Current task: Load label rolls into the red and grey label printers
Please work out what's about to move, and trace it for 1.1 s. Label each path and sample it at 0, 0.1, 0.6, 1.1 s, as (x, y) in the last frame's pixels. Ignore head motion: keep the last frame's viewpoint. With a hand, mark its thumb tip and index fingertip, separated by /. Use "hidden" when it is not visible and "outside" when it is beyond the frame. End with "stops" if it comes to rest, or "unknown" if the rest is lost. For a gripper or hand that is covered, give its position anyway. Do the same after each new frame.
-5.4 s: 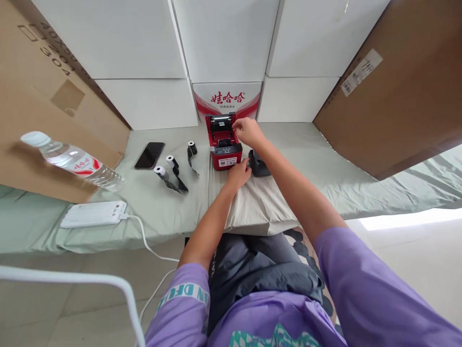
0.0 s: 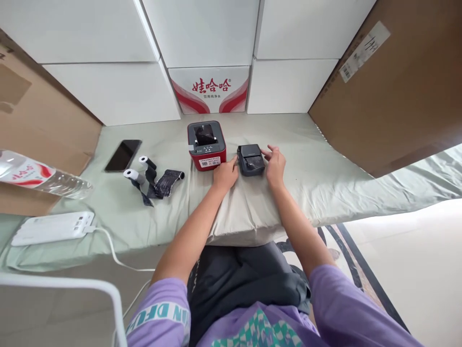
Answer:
right hand: (276, 146)/(264, 144) (275, 146)/(264, 144) (256, 147)/(250, 147) (253, 156)/(248, 151)

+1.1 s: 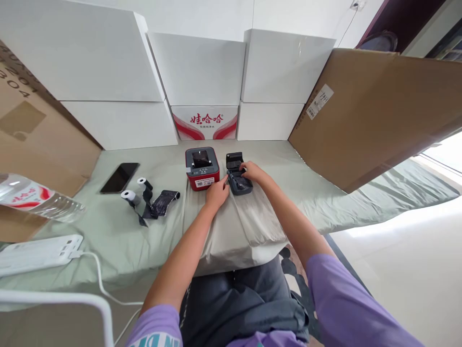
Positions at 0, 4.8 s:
left hand: (226, 185)/(228, 175) outside
right hand: (243, 176)/(239, 171) (275, 311)/(269, 306)

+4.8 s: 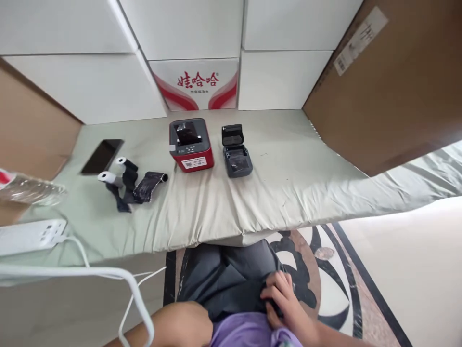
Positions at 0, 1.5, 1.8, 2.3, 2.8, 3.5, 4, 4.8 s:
left hand: outside (176, 138)/(178, 136) (177, 137)/(177, 132) (222, 150)/(227, 140) (229, 153)/(232, 146) (181, 145)/(175, 135) (172, 148)/(164, 136) (186, 140)/(187, 137)
right hand: (266, 300)/(260, 295) (250, 146)/(248, 145) (246, 146)/(245, 145) (244, 137)/(241, 131) (243, 150)/(240, 137) (243, 146)/(242, 138) (241, 147)/(241, 139) (240, 146)/(239, 141)

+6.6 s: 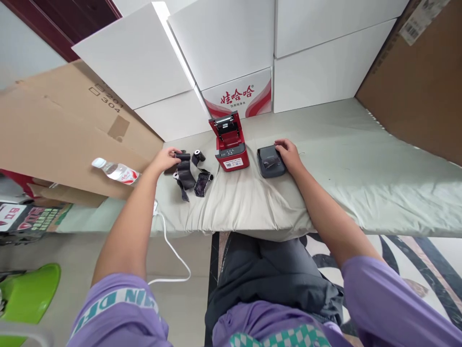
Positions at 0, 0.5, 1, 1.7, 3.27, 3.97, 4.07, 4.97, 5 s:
black label roll with white core: (181, 158) (182, 129) (214, 136) (217, 131) hidden (231, 145) hidden hidden hidden
left hand: (183, 163)/(182, 156) (184, 125)/(192, 135) (215, 146)/(213, 136) (225, 138)/(217, 136) unknown

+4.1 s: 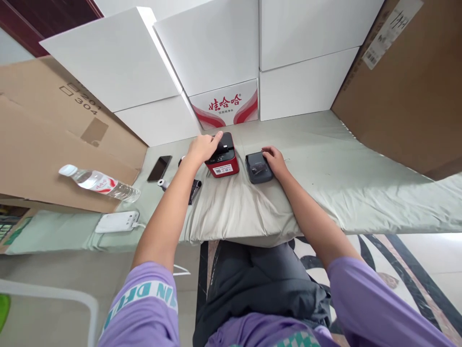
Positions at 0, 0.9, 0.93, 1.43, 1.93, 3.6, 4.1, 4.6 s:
left hand: (223, 132)/(217, 147) (211, 156)/(216, 153) (205, 157)/(209, 153) (199, 190)/(193, 180) (203, 193)/(197, 180) (204, 195)/(198, 182) stops
right hand: (263, 153)/(261, 151) (267, 153)/(265, 149) (267, 153)/(265, 149) (268, 153)/(266, 149) (267, 155)/(265, 151) (238, 165)/(245, 160) (242, 169)/(248, 157) unknown

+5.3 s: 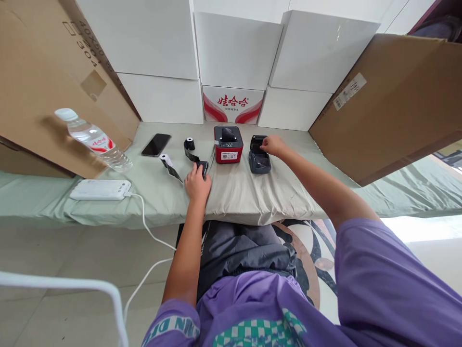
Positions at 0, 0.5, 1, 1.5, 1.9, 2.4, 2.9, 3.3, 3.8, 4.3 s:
loosely wound black label roll: (203, 169) (203, 168) (203, 168) (203, 168) (203, 168) (203, 168) (203, 168) (203, 168) (201, 169) (218, 164)
black label roll with loose tail: hidden (261, 152) (254, 145) (231, 172) (233, 166) (206, 147) (174, 141) (176, 147) stops
left hand: (205, 175)/(202, 165) (205, 175)/(202, 165) (205, 175)/(202, 165) (205, 175)/(203, 165) (205, 175)/(203, 165) (205, 176)/(203, 166) (205, 176)/(204, 166) (203, 177)/(205, 169) (204, 177)/(195, 162) (209, 171)/(213, 167)
right hand: (261, 148)/(261, 149) (264, 158)/(259, 154) (259, 145)/(257, 140) (235, 176)/(230, 161) (235, 172)/(230, 156) (200, 130)/(199, 139) (174, 137)/(181, 139) (176, 149)/(176, 146) (201, 165)/(198, 162) (218, 170)/(213, 161)

